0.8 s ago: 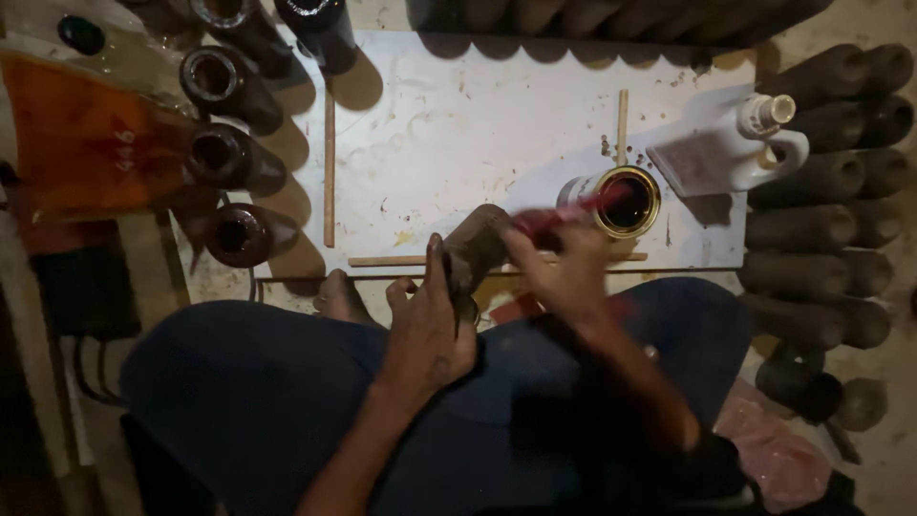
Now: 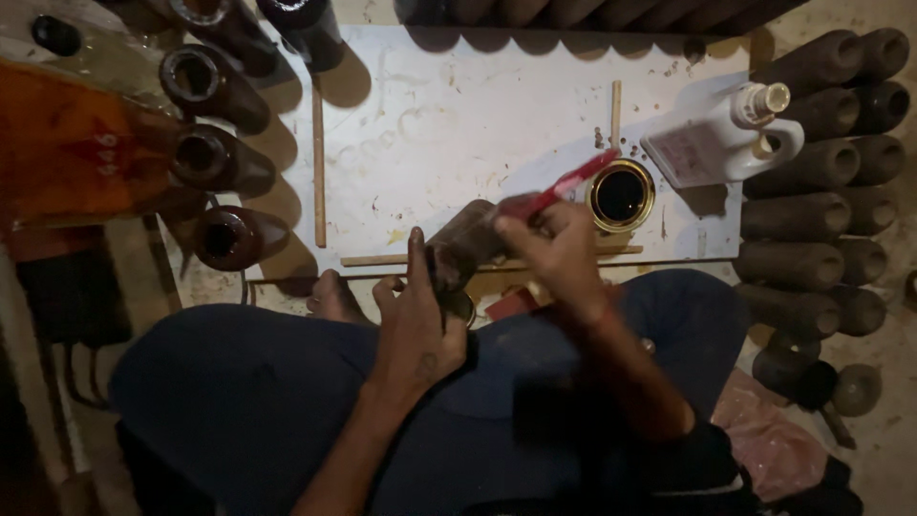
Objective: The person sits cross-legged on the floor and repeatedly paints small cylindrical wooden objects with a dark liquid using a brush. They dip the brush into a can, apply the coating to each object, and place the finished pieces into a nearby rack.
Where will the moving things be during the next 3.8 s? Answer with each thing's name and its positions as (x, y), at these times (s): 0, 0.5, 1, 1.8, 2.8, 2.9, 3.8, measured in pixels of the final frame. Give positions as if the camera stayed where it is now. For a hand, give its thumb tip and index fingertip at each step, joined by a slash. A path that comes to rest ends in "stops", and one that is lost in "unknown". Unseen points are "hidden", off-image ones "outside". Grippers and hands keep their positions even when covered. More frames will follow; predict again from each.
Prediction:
red-handled paintbrush: (547, 198) (535, 203) (554, 197) (551, 239) (563, 225) (560, 202) (558, 285)
left hand: (453, 317)/(410, 239) (445, 316)/(406, 234) (442, 313)/(401, 230) (436, 305)/(381, 220) stops
right hand: (498, 221)/(495, 219) (501, 216)/(503, 205) (519, 197)/(526, 186) (519, 233)/(526, 228) (528, 221)/(533, 214) (528, 201)/(532, 191) (541, 288)/(537, 275)

